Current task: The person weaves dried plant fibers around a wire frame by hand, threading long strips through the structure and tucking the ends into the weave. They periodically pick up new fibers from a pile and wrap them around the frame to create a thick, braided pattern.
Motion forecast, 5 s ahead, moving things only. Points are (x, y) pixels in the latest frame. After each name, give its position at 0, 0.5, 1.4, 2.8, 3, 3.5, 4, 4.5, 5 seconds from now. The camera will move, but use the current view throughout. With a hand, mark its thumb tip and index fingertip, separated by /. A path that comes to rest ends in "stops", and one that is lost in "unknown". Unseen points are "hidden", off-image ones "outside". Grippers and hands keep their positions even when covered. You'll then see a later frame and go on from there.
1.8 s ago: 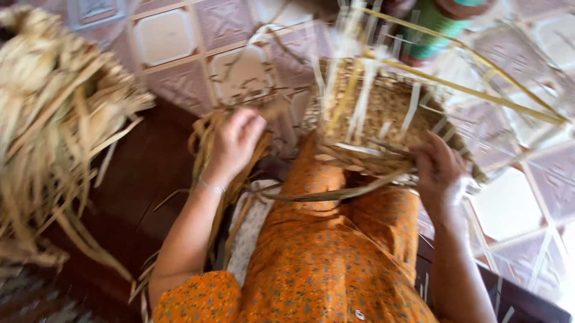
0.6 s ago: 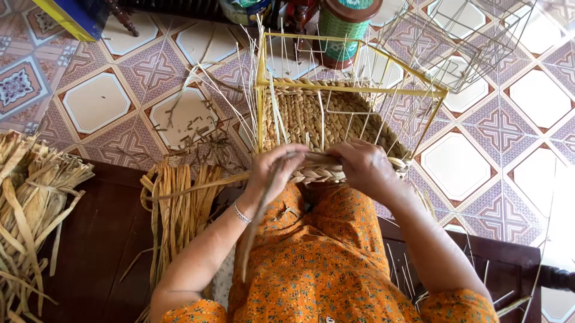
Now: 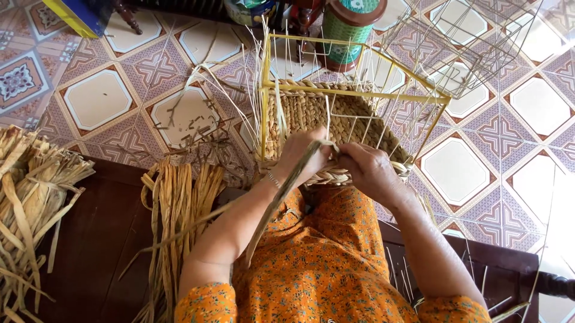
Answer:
partly woven wire-frame basket: (340, 117) (340, 116) (341, 114) (344, 116) (343, 117) (346, 114) (344, 115) (346, 113) (352, 116)
long dried fiber strip: (198, 224) (264, 247) (236, 185) (226, 175) (282, 200) (291, 181) (209, 194) (196, 156) (289, 169)
long dried fiber strip: (283, 193) (234, 228) (313, 181) (309, 173) (294, 162) (219, 168) (203, 172) (215, 170) (297, 162)
left hand: (324, 144)/(319, 148) (326, 180)/(326, 166) (309, 210)/(297, 188) (308, 163)/(310, 151) (274, 163)/(275, 155) (303, 190)/(288, 174) (291, 159)/(292, 150) (295, 154)/(291, 157) (313, 182)/(312, 173)
right hand: (340, 160)/(337, 151) (333, 154)/(336, 158) (327, 147)/(326, 148) (323, 154)/(323, 161) (319, 155)/(321, 160) (320, 145)/(325, 139) (309, 168)/(305, 154) (317, 156)/(323, 157) (314, 158)/(313, 149)

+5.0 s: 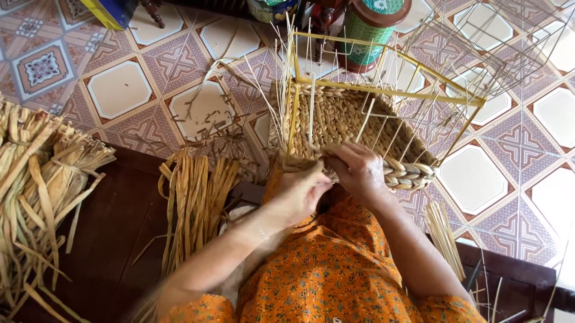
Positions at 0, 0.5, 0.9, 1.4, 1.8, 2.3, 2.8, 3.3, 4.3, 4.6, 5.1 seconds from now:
partly woven wire-frame basket: (368, 118) (369, 118) (365, 118) (366, 116) (363, 118) (366, 119) (366, 118) (363, 119) (349, 119) (349, 123) (356, 122)
long dried fiber strip: (301, 169) (216, 185) (196, 188) (222, 178) (209, 192) (202, 206) (222, 152) (287, 161) (308, 97) (295, 106) (332, 104)
long dried fiber strip: (310, 161) (288, 218) (291, 216) (307, 185) (238, 130) (191, 146) (286, 185) (292, 177) (269, 191) (268, 199) (288, 217)
left hand: (324, 183)/(324, 173) (328, 166)/(314, 138) (304, 169)/(300, 171) (295, 210)/(291, 188) (293, 145)/(292, 137) (310, 152)/(308, 150) (286, 154)/(282, 135) (285, 204)/(277, 180) (288, 145)/(288, 134) (258, 141)/(268, 154) (288, 149)/(297, 150)
right hand: (327, 159)/(327, 150) (325, 158)/(330, 159) (326, 152)/(333, 160) (328, 145)/(322, 141) (315, 162)/(313, 156) (325, 156)/(323, 151) (315, 158)/(313, 156) (313, 143)/(331, 126) (291, 155)/(296, 151) (289, 148)/(299, 149) (321, 147)/(320, 149)

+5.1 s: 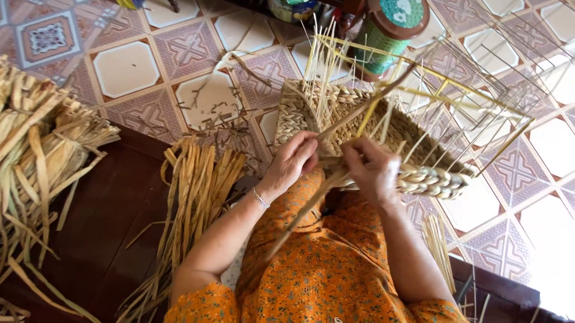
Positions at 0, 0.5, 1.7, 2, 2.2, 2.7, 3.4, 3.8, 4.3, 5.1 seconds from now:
partly woven wire-frame basket: (386, 127) (405, 130) (412, 121) (397, 99) (376, 95) (356, 102) (347, 112) (353, 106) (364, 99) (350, 102)
long dried fiber strip: (364, 106) (366, 130) (332, 112) (362, 69) (384, 74) (378, 112) (375, 127) (388, 119) (422, 155) (368, 188)
long dried fiber strip: (304, 214) (313, 226) (346, 147) (336, 113) (392, 146) (399, 151) (389, 195) (383, 202) (372, 195) (409, 156)
left hand: (313, 145)/(321, 148) (331, 163)/(334, 172) (309, 137)/(306, 124) (264, 108)/(242, 98) (259, 101)/(250, 92) (278, 110)/(249, 83) (418, 162)/(410, 166) (434, 153)/(429, 155) (429, 163)/(438, 143) (415, 186)/(424, 161)
right hand: (346, 147)/(345, 150) (360, 159)/(361, 161) (377, 156)/(380, 147) (461, 133)/(464, 121) (491, 142)/(496, 127) (446, 147)/(454, 131) (444, 162)/(446, 155) (446, 168)/(449, 161) (429, 149)/(428, 148) (417, 147)/(419, 141)

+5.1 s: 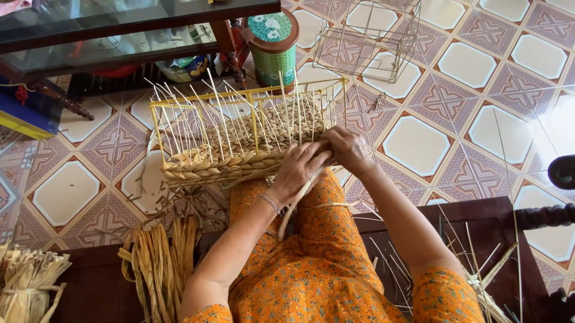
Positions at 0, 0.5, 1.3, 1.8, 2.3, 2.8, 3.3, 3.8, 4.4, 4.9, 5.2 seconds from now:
partly woven wire-frame basket: (247, 133) (248, 134) (251, 131) (251, 128) (252, 131) (255, 130) (253, 131) (254, 131) (256, 130) (260, 128) (254, 136)
long dried fiber strip: (301, 193) (307, 120) (301, 152) (301, 150) (290, 107) (301, 149) (291, 171) (293, 143) (283, 132) hidden hidden
long dried fiber strip: (319, 150) hidden hidden hidden hidden (287, 134) (294, 148) (296, 136) (300, 120) hidden hidden
left hand: (331, 173)/(326, 150) (318, 138)/(321, 132) (287, 148)/(288, 148) (285, 159)/(288, 152) (310, 138)/(309, 137) (318, 152)/(316, 152) (279, 157)/(282, 154) (293, 143)/(293, 143) (306, 145)/(307, 148) (270, 151)/(270, 153) (237, 165)/(234, 162)
right hand: (326, 138)/(324, 132) (329, 140)/(326, 138) (323, 142)/(323, 144) (317, 136)/(318, 134) (323, 140)/(322, 141) (318, 139)/(316, 138) (315, 137)/(313, 136) (309, 144)/(307, 140) (315, 138)/(315, 138) stops

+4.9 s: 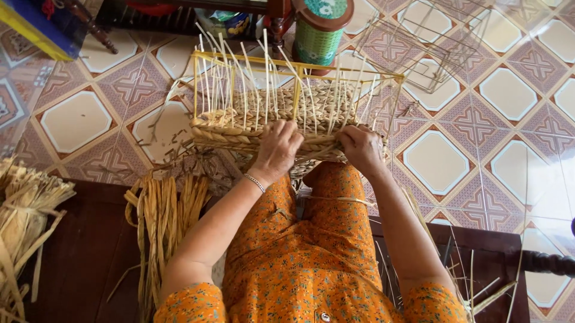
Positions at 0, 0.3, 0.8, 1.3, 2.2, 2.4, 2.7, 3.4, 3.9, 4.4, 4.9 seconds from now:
long dried fiber strip: hidden hidden hidden (176, 193) (241, 140) (235, 139) (233, 138) (220, 149) (227, 158) (311, 158) (312, 154)
left hand: (297, 136)/(297, 138) (264, 142)/(261, 139) (189, 190)/(185, 192) (177, 174)/(173, 177) (340, 141)/(339, 135) (339, 138)/(338, 135) (334, 140)/(337, 136) (320, 117)/(317, 114) (330, 123)/(326, 128) (308, 132)/(315, 119) (296, 141)/(295, 133)
right hand: (339, 136)/(339, 135) (345, 136)/(343, 136) (345, 132)/(348, 135) (349, 134)/(351, 135) (348, 146)/(350, 149) (346, 147)/(349, 147) (349, 130)/(351, 129) (333, 137)/(331, 132) (339, 134)/(338, 131) (336, 132)/(338, 143) (334, 125)/(345, 108)

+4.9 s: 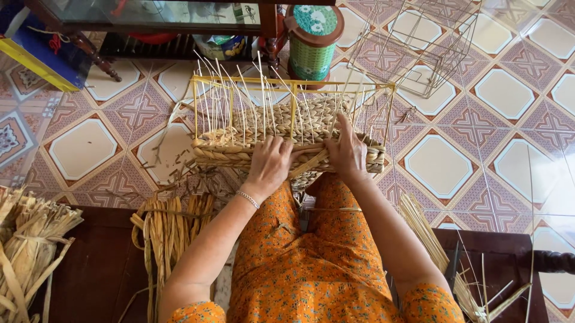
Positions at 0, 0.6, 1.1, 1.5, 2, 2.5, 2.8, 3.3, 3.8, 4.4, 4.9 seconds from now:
partly woven wire-frame basket: (291, 124) (288, 124) (287, 124) (290, 124) (289, 124) (290, 123) (293, 125) (293, 127) (295, 124) (300, 123) (302, 129)
long dried fiber strip: (307, 164) (212, 142) (240, 140) (258, 155) (300, 146) (301, 150) (301, 134) (304, 126) (295, 164) (287, 168) (268, 189)
left hand: (291, 152)/(290, 144) (302, 132)/(301, 129) (308, 128)/(308, 129) (314, 156)/(313, 143) (291, 149)/(284, 146) (292, 144)/(293, 139) (295, 128)/(291, 127) (305, 135)/(304, 139) (287, 143)/(287, 132) (267, 141)/(256, 136) (216, 151)/(215, 152)
right hand: (327, 135)/(337, 118) (320, 144)/(317, 139) (323, 142)/(322, 139) (320, 141)/(321, 144) (314, 137)/(321, 127) (309, 149)/(305, 140) (314, 141)/(313, 138) (317, 141)/(315, 142) (313, 145)/(309, 141) (313, 138)/(314, 133) (320, 139)/(320, 136)

